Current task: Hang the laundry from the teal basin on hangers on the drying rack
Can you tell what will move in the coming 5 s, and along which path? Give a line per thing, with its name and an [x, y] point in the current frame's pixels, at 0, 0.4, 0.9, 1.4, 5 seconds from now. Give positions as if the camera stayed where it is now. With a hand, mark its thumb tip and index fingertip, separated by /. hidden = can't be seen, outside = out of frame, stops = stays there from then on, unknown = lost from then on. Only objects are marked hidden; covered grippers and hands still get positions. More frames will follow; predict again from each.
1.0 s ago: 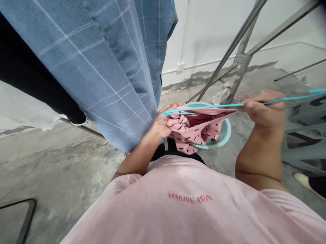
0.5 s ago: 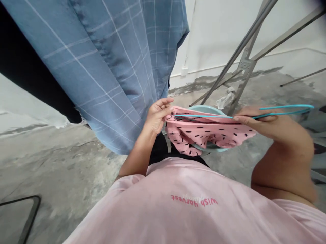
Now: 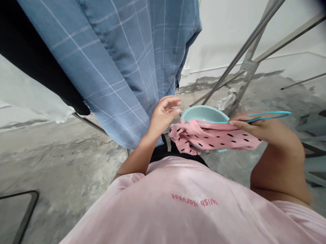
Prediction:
pink sweater with black dashes: [211, 137] [217, 129] [214, 131] [215, 132] [265, 27]
thin blue clothes hanger: [237, 122] [253, 111] [243, 114] [247, 115] hidden
left hand: [182, 111]/[180, 101] [186, 124]/[183, 110] [170, 108]/[175, 107] [185, 122]/[184, 107] [210, 93]/[214, 98]
right hand: [232, 122]/[232, 125] [255, 110]/[253, 111] [243, 115]/[241, 118] [245, 115]/[243, 116] outside

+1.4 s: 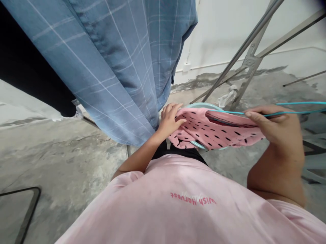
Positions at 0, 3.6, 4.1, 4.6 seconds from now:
pink sweater with black dashes: [214, 130] [270, 19] [268, 6] outside
left hand: [184, 120]/[183, 105] [210, 90]/[214, 95] [202, 115]/[202, 113] [180, 131]/[181, 132]
right hand: [246, 113]/[243, 114] outside unknown

